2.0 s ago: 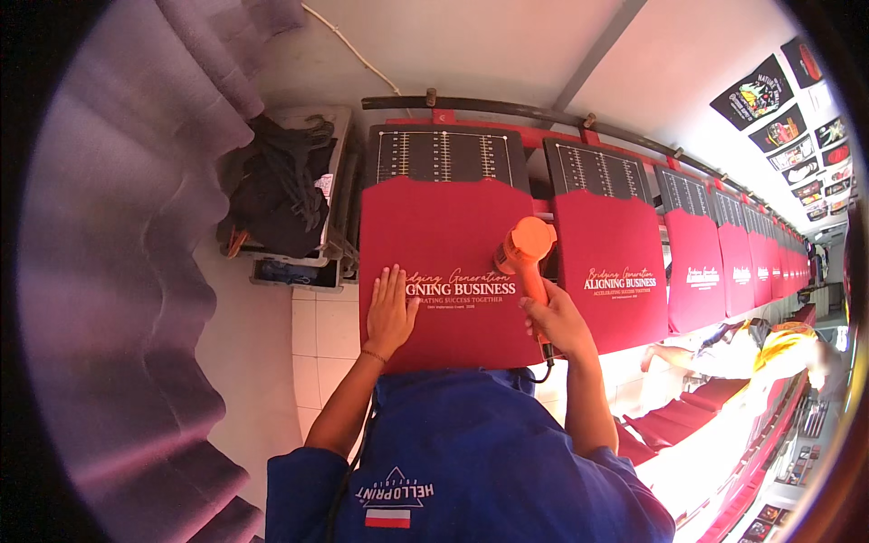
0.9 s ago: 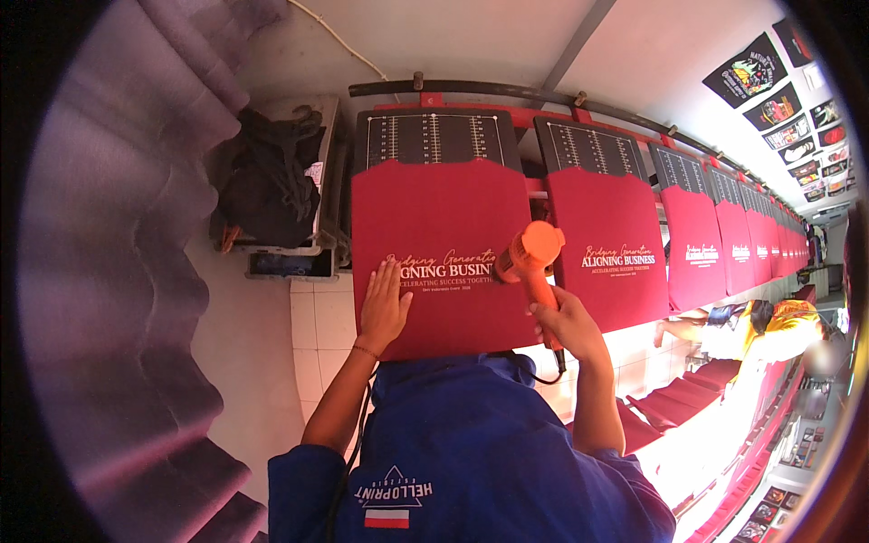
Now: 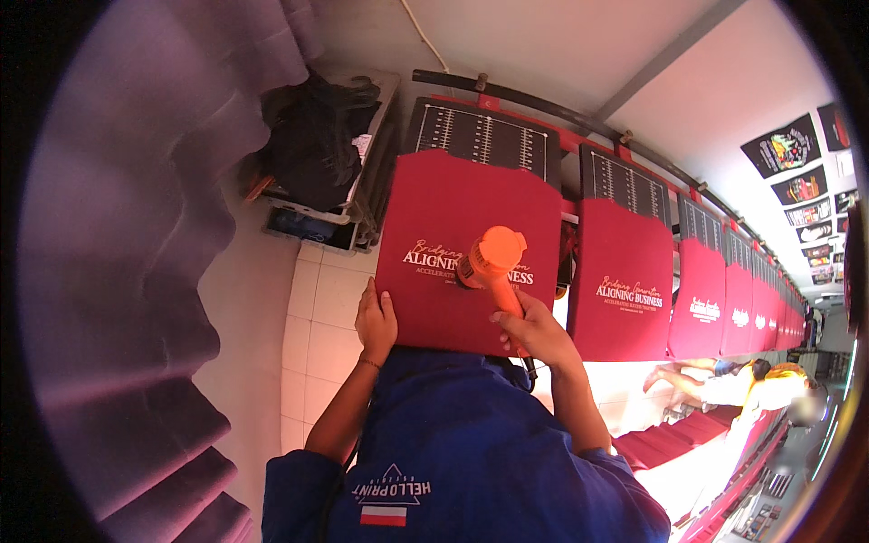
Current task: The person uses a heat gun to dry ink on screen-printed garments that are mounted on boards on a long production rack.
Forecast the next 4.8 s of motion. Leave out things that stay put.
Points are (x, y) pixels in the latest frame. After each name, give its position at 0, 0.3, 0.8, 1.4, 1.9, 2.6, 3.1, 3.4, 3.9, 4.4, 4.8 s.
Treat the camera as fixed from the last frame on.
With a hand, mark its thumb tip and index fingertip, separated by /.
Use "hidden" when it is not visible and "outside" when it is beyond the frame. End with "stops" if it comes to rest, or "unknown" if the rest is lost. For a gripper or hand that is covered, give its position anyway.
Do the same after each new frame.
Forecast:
orange heat gun: (494, 266) (453, 257) (437, 253) (452, 257) (517, 268) (573, 280) (697, 295) (697, 297) (696, 295) (691, 291) (687, 291)
left hand: (385, 294)/(370, 279) (385, 296)/(365, 279) (386, 297)/(367, 280) (385, 297)/(367, 281) (383, 296)/(367, 280) (388, 286)/(363, 269) (416, 264)/(383, 256) (436, 271)/(404, 262) (442, 280)/(411, 269) unknown
right hand: (494, 317)/(493, 304) (461, 307)/(460, 297) (448, 303)/(447, 290) (460, 308)/(459, 296) (515, 316)/(514, 304) (576, 326)/(571, 315) (688, 319)/(683, 315) (692, 322)/(686, 320) (693, 320)/(686, 317) (687, 317)/(682, 313) (683, 319)/(676, 313)

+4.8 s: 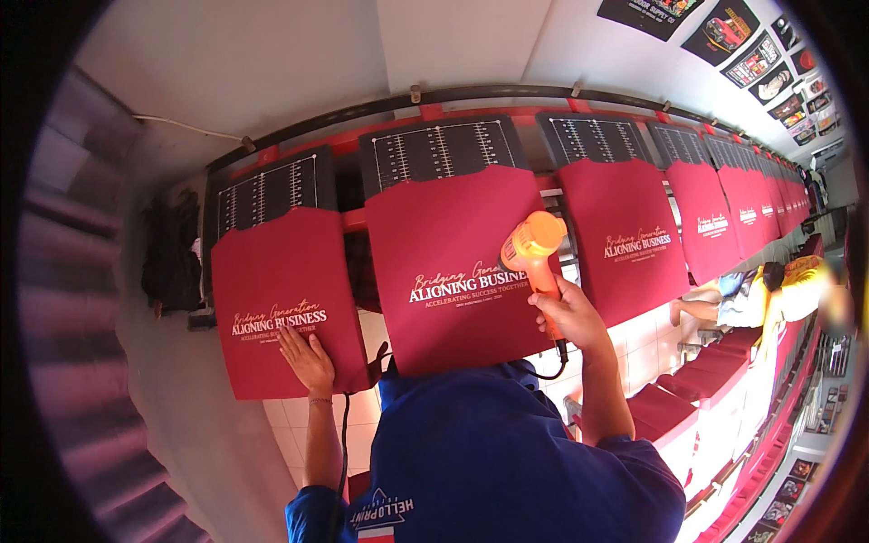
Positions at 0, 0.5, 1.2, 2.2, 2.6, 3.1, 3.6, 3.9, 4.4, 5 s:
orange heat gun: (535, 251) (514, 253) (487, 260) (443, 268) (428, 266) (433, 284) (455, 289) (506, 282) (563, 273) (521, 281)
left hand: (307, 337)/(283, 328) (318, 337)/(294, 326) (324, 336)/(298, 326) (312, 338)/(286, 332) (293, 346)/(268, 342) (313, 338)/(287, 330) (301, 332)/(277, 326) (336, 341)/(310, 328) (266, 338)/(244, 337) (295, 340)/(272, 335)
right hand: (535, 298)/(531, 288) (516, 301)/(517, 297) (494, 310)/(493, 305) (458, 316)/(462, 308) (441, 317)/(447, 310) (454, 330)/(459, 324) (468, 339)/(474, 333) (513, 328)/(514, 317) (562, 316)/(559, 305) (523, 328)/(520, 313)

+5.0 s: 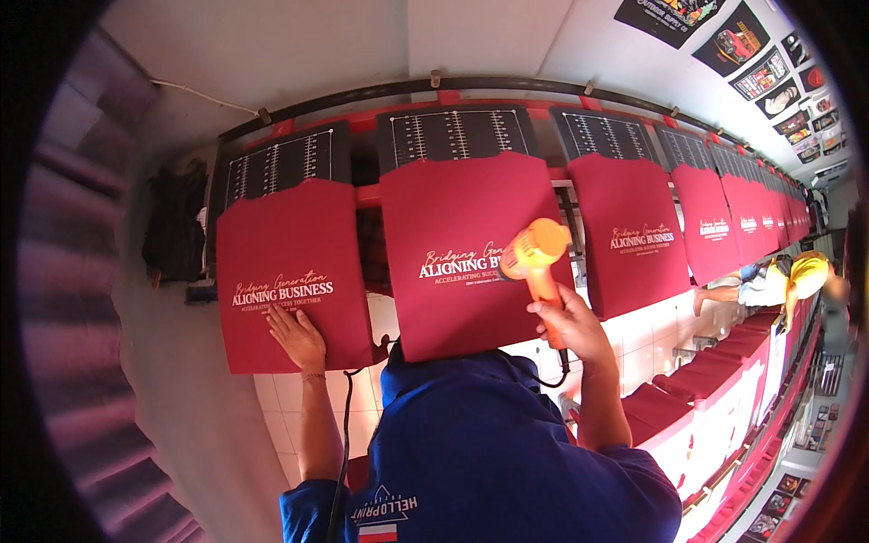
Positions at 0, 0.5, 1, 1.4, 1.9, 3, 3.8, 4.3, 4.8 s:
orange heat gun: (536, 258) (456, 265) (562, 257) (563, 259) (471, 263) (708, 224) (701, 217) (696, 219) (685, 220)
left hand: (299, 312)/(275, 305) (287, 315)/(264, 311) (280, 310)/(257, 308) (280, 309)/(258, 309) (309, 314)/(285, 307) (446, 311)/(415, 312) (466, 265)/(431, 263) (520, 264)/(494, 247) (529, 267)/(507, 246)
right hand: (536, 304)/(533, 291) (465, 317)/(472, 316) (558, 299)/(556, 289) (553, 302)/(551, 290) (475, 313)/(476, 310) (705, 246)/(700, 244) (702, 240)/(696, 241) (700, 246)/(694, 244) (693, 247)/(688, 247)

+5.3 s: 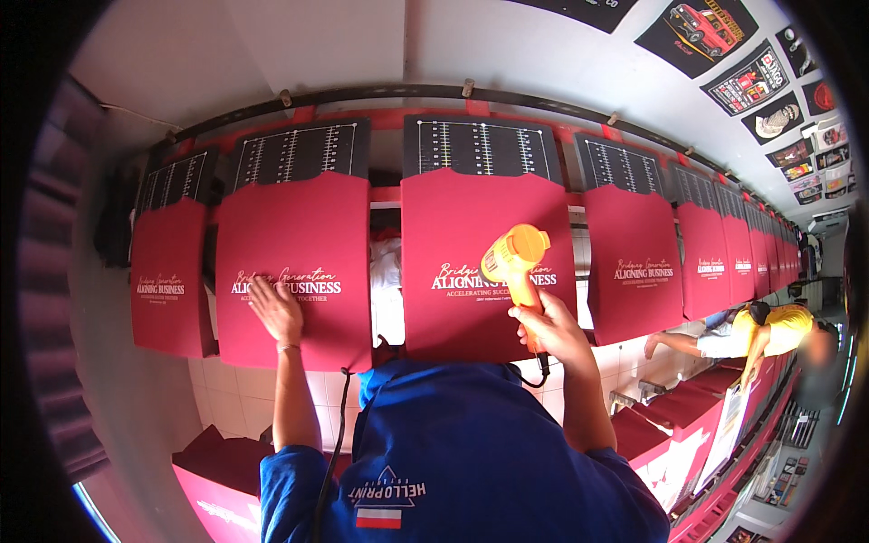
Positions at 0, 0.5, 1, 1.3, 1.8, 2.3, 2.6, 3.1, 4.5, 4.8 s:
orange heat gun: (516, 263) (503, 258) (482, 253) (471, 254) (463, 254) (473, 280) (486, 280) (517, 281) (577, 285) (527, 281)
right hand: (517, 312)/(514, 306) (501, 304)/(502, 301) (483, 303)/(488, 300) (473, 304)/(477, 302) (471, 300)/(474, 296) (482, 330)/(486, 328) (490, 329)/(494, 326) (520, 329)/(523, 326) (571, 324)/(572, 319) (533, 325)/(529, 316)

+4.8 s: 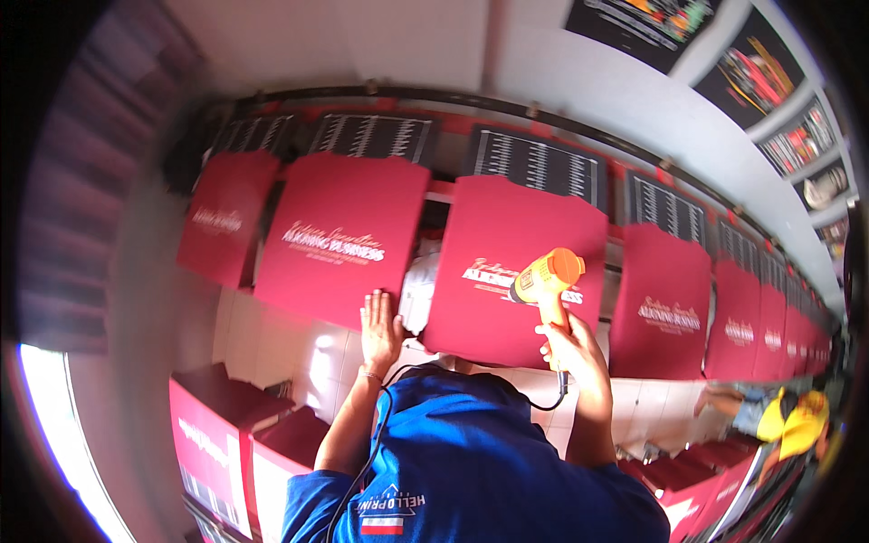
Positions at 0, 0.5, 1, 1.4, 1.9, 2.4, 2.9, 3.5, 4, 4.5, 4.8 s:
orange heat gun: (549, 285) (348, 253) (163, 355) (145, 413) (151, 430) (150, 426) (153, 431) (158, 439) (164, 445) (164, 452) (171, 453)
black power cord: (384, 424) (384, 424) (384, 424) (384, 424) (169, 421) (273, 496) (350, 476) (394, 463) (385, 474) stops
left hand: (399, 318)/(385, 295) (196, 406)/(194, 374) outside (140, 521)/(122, 502) (98, 455)/(96, 465) (274, 511)/(278, 499) (345, 481)/(347, 471) (389, 474)/(400, 459) (379, 488)/(392, 469) stops
right hand: (545, 327)/(544, 319) (371, 290)/(369, 275) (177, 360)/(185, 360) (152, 402)/(155, 398) (149, 409)/(152, 406) (147, 406)/(151, 402) (150, 409)/(153, 405) (156, 417)/(158, 412) (161, 423)/(163, 418) (163, 431)/(165, 426) (166, 430)/(168, 425)

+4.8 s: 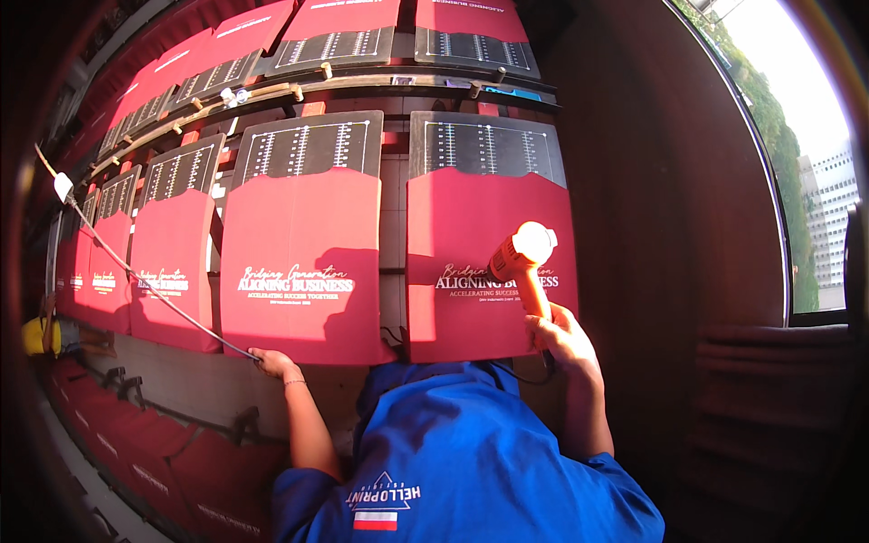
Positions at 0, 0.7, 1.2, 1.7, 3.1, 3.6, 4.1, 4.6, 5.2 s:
orange heat gun: (524, 259) (499, 258) (486, 251) (470, 247) (528, 278) (555, 280) (584, 284) (548, 284) (495, 278)
black power cord: (255, 358) (256, 356) (260, 354) (259, 356) (255, 354) (251, 353) (249, 354) (248, 350) (243, 333)
right hand: (529, 318)/(530, 324) (509, 320)/(510, 322) (497, 312)/(499, 316) (482, 309)/(486, 312) (533, 337)/(535, 340) (552, 335)/(553, 339) (575, 333)/(574, 339) (536, 340)/(538, 344) (497, 333)/(494, 337)

